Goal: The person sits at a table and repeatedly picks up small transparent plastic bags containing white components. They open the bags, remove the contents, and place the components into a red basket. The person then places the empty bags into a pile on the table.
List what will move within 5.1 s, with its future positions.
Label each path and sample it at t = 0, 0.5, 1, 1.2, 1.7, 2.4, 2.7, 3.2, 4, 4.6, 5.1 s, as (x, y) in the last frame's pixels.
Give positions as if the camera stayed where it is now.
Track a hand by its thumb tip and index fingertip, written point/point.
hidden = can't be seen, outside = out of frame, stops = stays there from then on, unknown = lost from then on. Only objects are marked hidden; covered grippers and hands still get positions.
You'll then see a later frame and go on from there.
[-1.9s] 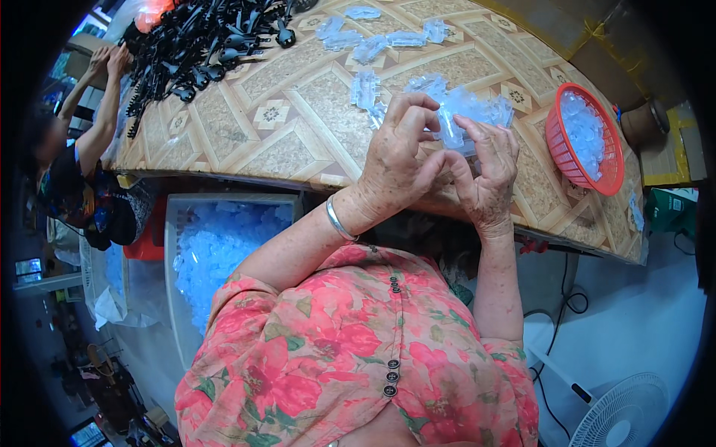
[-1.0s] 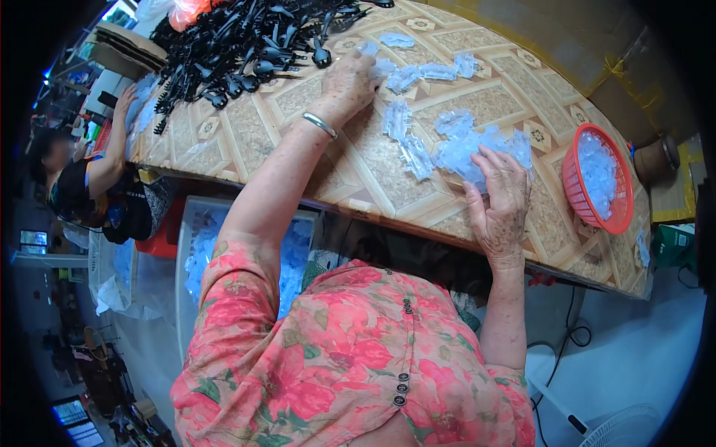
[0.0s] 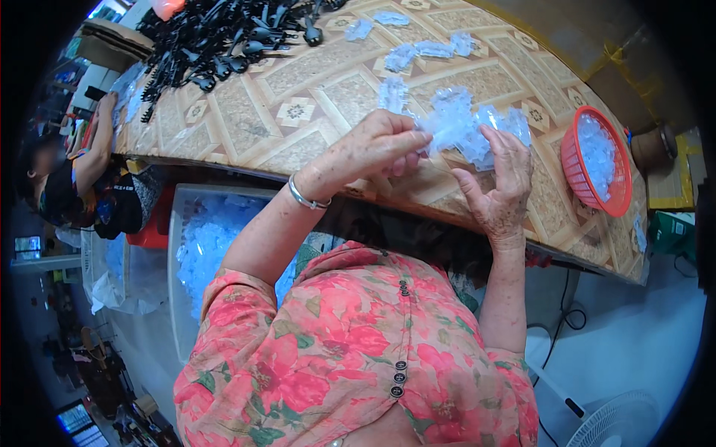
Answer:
clear plastic piece: (443, 132) (470, 153) (475, 160) (470, 153) hidden hidden hidden hidden hidden hidden hidden
clear plastic piece: hidden hidden hidden hidden hidden (183, 91) (183, 91) (183, 92) (246, 106) (411, 130) (409, 104)
left hand: (430, 134)/(421, 155) (456, 163)/(445, 178) (453, 155)/(441, 175) (447, 144)/(435, 168) (411, 104)/(416, 107) (399, 66)/(386, 56) (377, 58)/(369, 38) (202, 86)/(187, 80) (257, 121)/(245, 110) (411, 143)/(405, 122) (406, 115)/(401, 97)
right hand: (455, 169)/(484, 129) (451, 174)/(484, 132) (449, 176)/(488, 128) (452, 172)/(486, 137) (459, 164)/(493, 138) (469, 162)/(495, 138) (474, 163)/(498, 139) (478, 162)/(500, 137) (478, 161)/(496, 137) (474, 159)/(504, 139) (469, 161)/(500, 139)

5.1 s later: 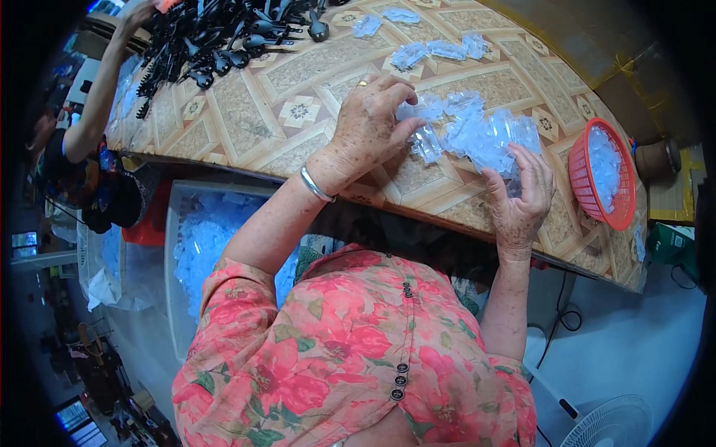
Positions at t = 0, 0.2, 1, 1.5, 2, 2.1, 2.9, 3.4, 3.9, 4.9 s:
stack of clear plastic pieces: (486, 145) (482, 146) (482, 149) (483, 148) (502, 171) (491, 181) (481, 172) (484, 178) (487, 182) (486, 183)
clear plastic piece: (409, 56) (409, 56) (417, 52) (436, 72) (466, 131) (476, 142) (466, 174) hidden hidden hidden
left hand: (415, 119)/(411, 101) (413, 103)/(408, 84) (414, 59)/(417, 43) (444, 95)/(448, 59) (476, 156)/(475, 111) (480, 158)/(484, 122) (463, 153)/(489, 135) (471, 177)/(489, 147) (476, 194)/(493, 141) (473, 203)/(491, 147)
right hand: (479, 170)/(511, 148) (477, 170)/(510, 148) (475, 172)/(508, 149) (477, 171)/(510, 148) (479, 176)/(516, 158) (477, 185)/(505, 161) (466, 202)/(498, 143) (460, 204)/(504, 151) (461, 213)/(512, 153) (456, 207)/(511, 159)

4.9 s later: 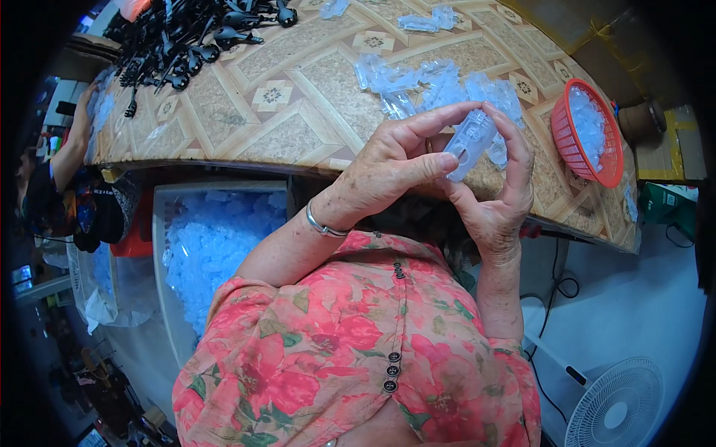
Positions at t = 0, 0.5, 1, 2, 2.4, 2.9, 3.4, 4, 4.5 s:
stack of clear plastic pieces: (469, 144) (471, 143) (470, 146) (416, 126) (428, 132) (435, 137) (432, 137) (415, 137) (392, 139)
left hand: (458, 163)/(471, 108) (458, 164)/(472, 105) (458, 165)/(471, 114) (414, 144)/(421, 97) (410, 136)/(429, 107) (429, 166)/(441, 105) (427, 166)/(439, 104) (417, 158)/(427, 111) (384, 149)/(388, 123)
right hand: (441, 173)/(492, 117) (435, 172)/(495, 116) (430, 176)/(494, 119) (389, 159)/(436, 96) (392, 165)/(445, 101) (394, 170)/(458, 106) (399, 162)/(458, 108) (393, 159)/(431, 99) (404, 157)/(411, 126)

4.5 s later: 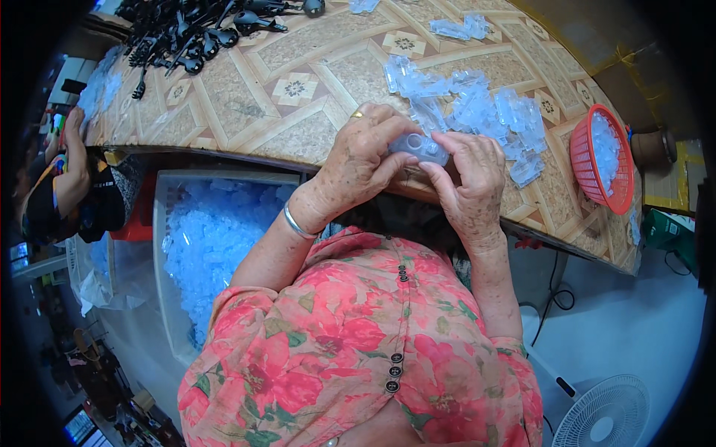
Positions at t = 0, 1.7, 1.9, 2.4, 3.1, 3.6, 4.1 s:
left hand: (409, 156)/(416, 130) (409, 157)/(415, 125) (410, 158)/(416, 128) (415, 163)/(423, 132) (422, 158)/(422, 130) (417, 159)/(418, 128) (425, 153)/(421, 134)
right hand: (427, 166)/(439, 137) (474, 184)/(481, 163) (436, 159)/(440, 133) (427, 149)/(428, 129) (433, 148)/(433, 130) (432, 151)/(433, 133) (433, 150)/(425, 138)

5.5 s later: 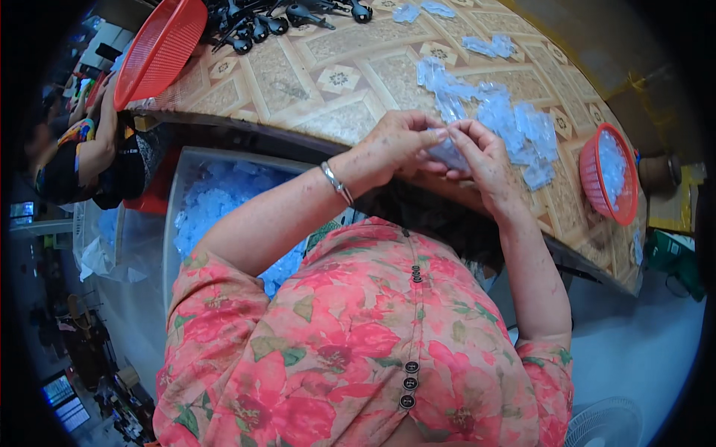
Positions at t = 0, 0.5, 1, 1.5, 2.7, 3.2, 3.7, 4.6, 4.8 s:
stack of clear plastic pieces: (449, 152) (445, 147) (440, 150) (332, 149) hidden hidden hidden hidden hidden
clear plastic piece: (456, 88) (456, 88) (456, 88) (456, 88) (456, 88) (463, 91) (485, 114) (475, 95) (481, 99)
clear plastic piece: (430, 74) (430, 74) (430, 74) (430, 74) (412, 73) (411, 91) (414, 96) (452, 102) (449, 92)
left hand: (444, 132)/(444, 133) (448, 136)/(446, 130) (447, 143)/(448, 137) (321, 142)/(327, 139) (408, 94)/(409, 67) (410, 116)/(406, 65) (433, 125)/(407, 80) (430, 82)/(454, 84) (428, 76)/(452, 67)
right hand: (452, 129)/(444, 132) (455, 131)/(443, 130) (455, 142)/(444, 138) (463, 143)/(448, 138) (466, 126)/(467, 113) (481, 102)/(475, 84) (500, 128)/(494, 102) (455, 127)/(483, 109) (456, 128)/(494, 95)

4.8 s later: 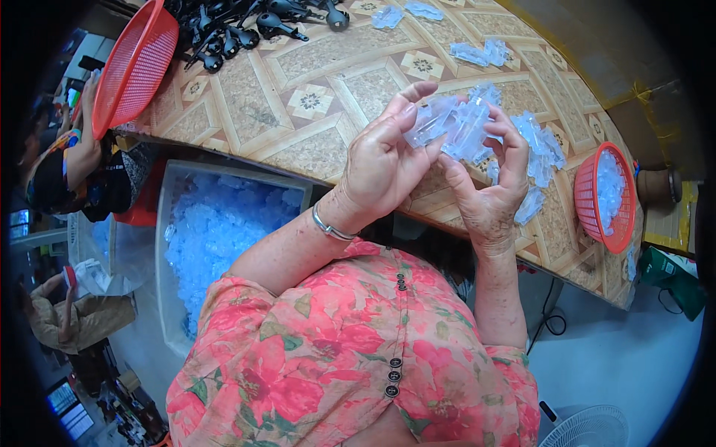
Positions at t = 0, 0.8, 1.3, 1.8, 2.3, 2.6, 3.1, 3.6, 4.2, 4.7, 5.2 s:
clear plastic piece: (468, 129) (472, 128) (459, 105) (451, 98) (451, 98) (451, 98) (451, 98) hidden hidden hidden hidden
clear plastic piece: (431, 121) (436, 125) (404, 124) (400, 128) (420, 122) (435, 138) (449, 153) (449, 145) (451, 142) (470, 126) (509, 150)
clear plastic piece: (469, 54) (469, 54) (469, 54) (470, 57) (483, 82) (457, 129) (461, 147) (456, 140) (458, 136) (475, 119) (508, 141)
left hand: (407, 101)/(437, 87) (414, 109)/(442, 84) (385, 108)/(407, 105) (391, 120)/(404, 110) (406, 103)/(424, 103) (443, 140)/(439, 112) (422, 127)/(453, 120) (427, 133)/(450, 112) (440, 141)/(453, 114) (148, 34)/(147, 24) (137, 65)/(139, 65)
right hand: (438, 159)/(483, 122) (461, 152)/(484, 106) (486, 103)/(466, 92) (480, 65)/(481, 51) (491, 101)/(485, 92) (468, 160)/(471, 135) (439, 179)/(484, 119) (427, 175)/(472, 118) (435, 168)/(474, 116) (468, 155)/(504, 109) (484, 168)/(531, 135)

